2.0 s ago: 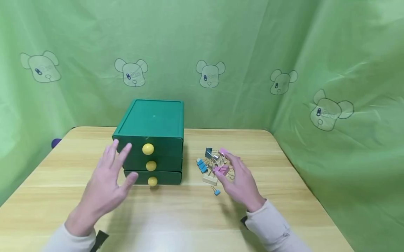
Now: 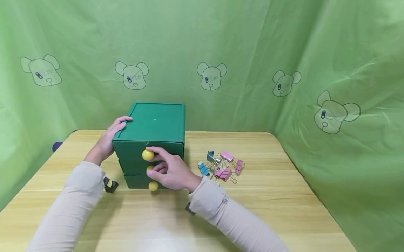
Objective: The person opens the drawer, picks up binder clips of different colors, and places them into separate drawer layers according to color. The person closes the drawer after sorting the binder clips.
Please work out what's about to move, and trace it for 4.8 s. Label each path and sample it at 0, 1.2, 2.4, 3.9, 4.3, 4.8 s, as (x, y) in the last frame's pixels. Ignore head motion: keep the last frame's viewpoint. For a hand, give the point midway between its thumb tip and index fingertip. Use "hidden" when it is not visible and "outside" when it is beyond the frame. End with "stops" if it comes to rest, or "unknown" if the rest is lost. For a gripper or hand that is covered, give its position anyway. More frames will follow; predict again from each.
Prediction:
green drawer with yellow knob: (149, 149) (145, 164) (143, 172) stops
right hand: (157, 160) (154, 184) (154, 196) (180, 182) (197, 162) (213, 150)

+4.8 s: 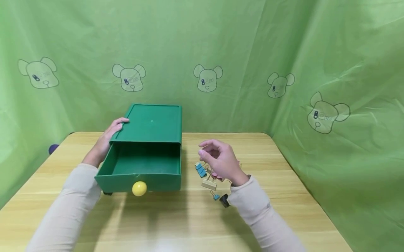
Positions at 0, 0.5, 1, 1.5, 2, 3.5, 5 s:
pink binder clip: hidden hidden hidden hidden (237, 168) (237, 161) (231, 148)
right hand: (209, 150) (224, 147) (235, 150) (241, 153) (244, 162) (243, 155) (237, 144)

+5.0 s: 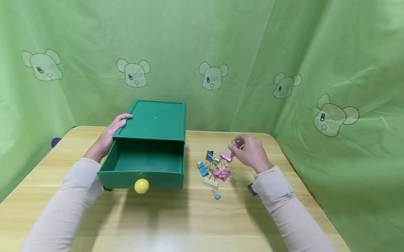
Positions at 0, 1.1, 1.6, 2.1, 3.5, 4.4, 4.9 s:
pink binder clip: (235, 148) (227, 143) (222, 140) (214, 139) (193, 144) (180, 152) (176, 157)
right hand: (240, 145) (233, 139) (227, 137) (219, 136) (199, 144) (188, 151) (188, 155)

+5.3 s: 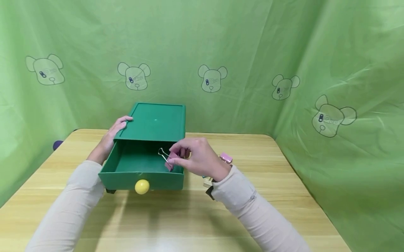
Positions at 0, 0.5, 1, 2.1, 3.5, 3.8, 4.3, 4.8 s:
right hand: (181, 158) (176, 164) (179, 154) (198, 140) (231, 155) (232, 165) (230, 176) (231, 176)

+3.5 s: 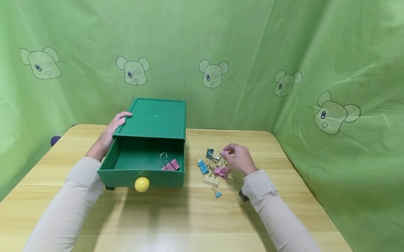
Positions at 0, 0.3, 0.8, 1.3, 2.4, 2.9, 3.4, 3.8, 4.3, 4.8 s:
pink binder clip: (224, 172) (224, 172) (224, 171) (224, 171) (226, 168) (223, 162) (222, 156) (221, 153) (220, 150) (217, 149)
right hand: (232, 152) (233, 162) (230, 172) (232, 173) (232, 166) (231, 161) (229, 156) (228, 153) (227, 152) (225, 150)

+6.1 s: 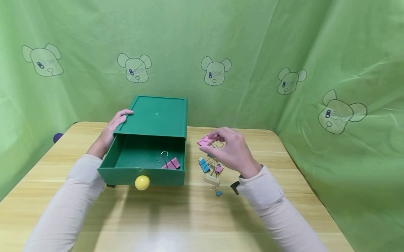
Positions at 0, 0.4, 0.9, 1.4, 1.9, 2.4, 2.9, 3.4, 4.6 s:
pink binder clip: (205, 141) (199, 140) (193, 141) (188, 141) (180, 144) (174, 146) (168, 147) (166, 146) (166, 155)
right hand: (215, 144) (209, 143) (203, 144) (197, 145) (189, 148) (184, 149) (178, 150) (176, 149) (181, 146)

